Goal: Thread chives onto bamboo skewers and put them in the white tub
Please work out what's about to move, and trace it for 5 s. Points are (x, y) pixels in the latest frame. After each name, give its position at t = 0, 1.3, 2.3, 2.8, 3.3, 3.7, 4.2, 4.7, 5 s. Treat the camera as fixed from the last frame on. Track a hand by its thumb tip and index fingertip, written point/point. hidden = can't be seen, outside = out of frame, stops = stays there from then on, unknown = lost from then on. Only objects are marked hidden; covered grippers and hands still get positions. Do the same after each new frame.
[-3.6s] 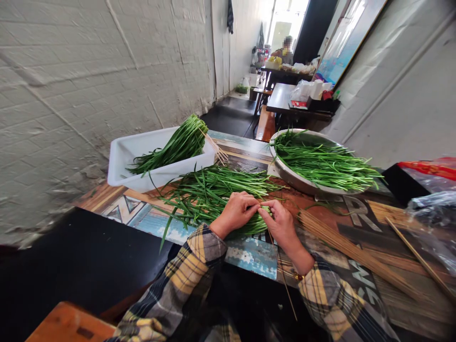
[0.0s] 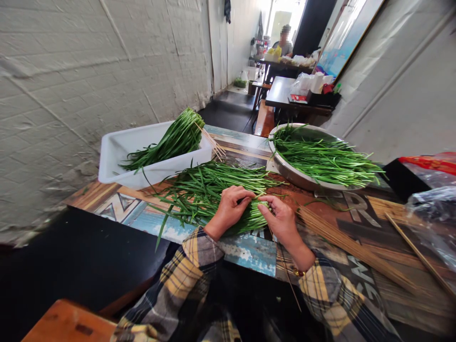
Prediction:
left hand: (251, 198)/(256, 200) (248, 196)/(255, 199) (249, 187)/(253, 187) (253, 194)/(256, 196) stops
right hand: (260, 205)/(258, 201) (259, 206)/(260, 199) (260, 203)/(261, 196) (261, 203)/(260, 199) (260, 203)/(259, 198) (261, 204)/(259, 199) (261, 204)/(259, 199) (260, 204)/(261, 198) (261, 205)/(262, 192)

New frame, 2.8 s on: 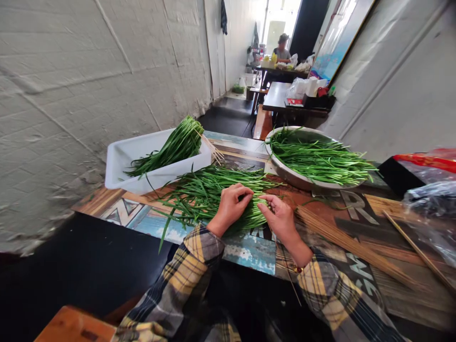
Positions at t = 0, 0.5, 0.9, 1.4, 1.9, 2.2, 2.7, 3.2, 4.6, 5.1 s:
bamboo skewer threaded with chives: (252, 216) (253, 216) (252, 215) (252, 216) (252, 216) (252, 216) (251, 217) (252, 213) (227, 173) (235, 172)
left hand: (252, 195)/(254, 197) (250, 196)/(256, 196) (250, 196)/(255, 197) (250, 196)/(255, 197) (251, 197)/(255, 197) (250, 198)/(254, 198) (250, 201)/(255, 203) (255, 198)/(255, 204) (240, 136)/(243, 142) (253, 135)/(257, 129)
right hand: (259, 203)/(258, 200) (259, 204)/(258, 199) (260, 204)/(258, 200) (260, 204)/(257, 200) (259, 204)/(259, 198) (259, 205)/(260, 193) (259, 205)/(261, 199) (263, 198)/(260, 196) (242, 137)/(240, 114) (258, 105)/(255, 114)

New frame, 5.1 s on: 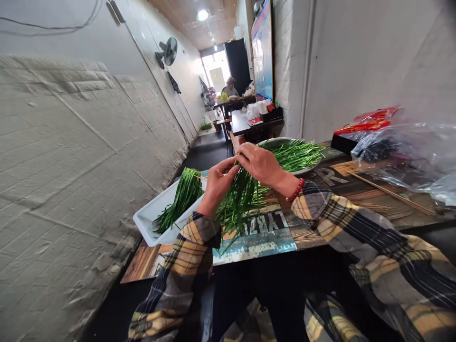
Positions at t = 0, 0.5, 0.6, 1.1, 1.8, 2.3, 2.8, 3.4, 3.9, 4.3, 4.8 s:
bamboo skewer threaded with chives: (241, 190) (303, 155) (309, 158) (334, 178) (255, 191) (241, 210) (257, 209) stops
left hand: (241, 167)/(241, 162) (230, 187)/(231, 184) (240, 193)/(242, 190) (251, 195)/(253, 197) (232, 176)/(231, 173) (232, 192)/(234, 191) (250, 194)/(253, 194) (250, 192)/(254, 191) (251, 194)/(255, 194) stops
right hand: (237, 154)/(237, 156) (314, 114)/(312, 119) (323, 115)/(321, 120) (355, 118)/(350, 125) (261, 161)/(261, 166) (247, 185)/(246, 189) (258, 192)/(257, 194) stops

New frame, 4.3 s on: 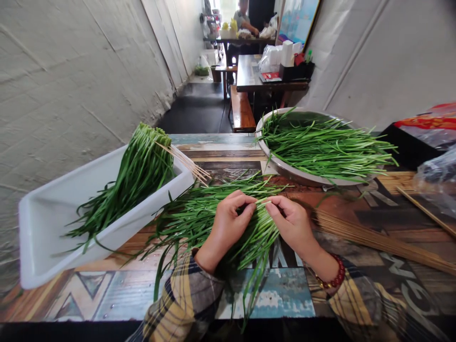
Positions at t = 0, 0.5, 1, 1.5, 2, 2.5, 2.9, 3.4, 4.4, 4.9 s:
bamboo skewer threaded with chives: (261, 234) (260, 234) (261, 233) (260, 234) (260, 234) (260, 234) (261, 234) (262, 235) (259, 234) (238, 298)
left hand: (254, 203)/(259, 207) (253, 204)/(259, 207) (255, 204)/(260, 205) (254, 205)/(261, 206) (254, 203)/(259, 207) (254, 203)/(259, 208) (255, 204)/(260, 208) (255, 206)/(260, 210) (264, 205)/(255, 209) (274, 256)/(237, 233)
right hand: (266, 204)/(262, 206) (267, 205)/(262, 207) (267, 204)/(263, 207) (267, 204)/(263, 207) (266, 205)/(262, 208) (266, 205)/(262, 209) (267, 204)/(261, 207) (266, 205)/(261, 200) (278, 198)/(265, 190) (289, 236)/(269, 231)

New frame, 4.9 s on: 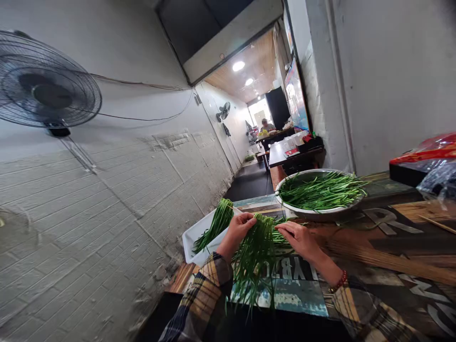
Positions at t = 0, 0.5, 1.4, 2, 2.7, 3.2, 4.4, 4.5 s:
bamboo skewer threaded with chives: (258, 245) (261, 234) (255, 247) (262, 249) (261, 244) (266, 248) (242, 247) (241, 248)
left hand: (259, 218)/(256, 222) (251, 209)/(251, 214) (258, 214)/(260, 216) (252, 218)/(250, 221) (248, 219)/(248, 217) (253, 222)/(254, 224) (235, 232)/(246, 222) (236, 231)/(247, 223)
right hand: (279, 228)/(274, 229) (278, 208)/(274, 212) (266, 214)/(261, 216) (269, 214)/(265, 215) (271, 214)/(268, 216) (275, 219)/(274, 222) (255, 219)/(257, 225) (255, 219)/(257, 225)

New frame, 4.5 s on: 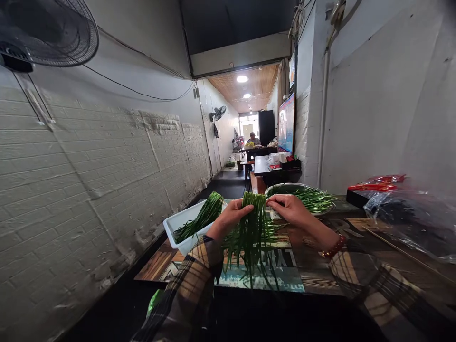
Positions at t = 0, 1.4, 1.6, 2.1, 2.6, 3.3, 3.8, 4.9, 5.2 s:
bamboo skewer threaded with chives: (254, 225) (256, 244) (254, 242) (257, 224) (250, 206) (258, 242) (260, 246) (270, 241) (267, 240)
left hand: (256, 208)/(259, 206) (265, 225)/(259, 230) (262, 223)/(259, 227) (252, 211)/(253, 205) (254, 211)/(242, 189) (234, 245)/(240, 234) (240, 246)/(245, 232) (252, 225)/(263, 221) (246, 218)/(250, 210)
right hand: (268, 203)/(266, 210) (255, 210)/(257, 213) (254, 206)/(255, 210) (263, 191)/(262, 194) (257, 187)/(256, 191) (280, 231)/(278, 236) (279, 232)/(276, 239) (277, 231)/(277, 239) (275, 228)/(275, 236)

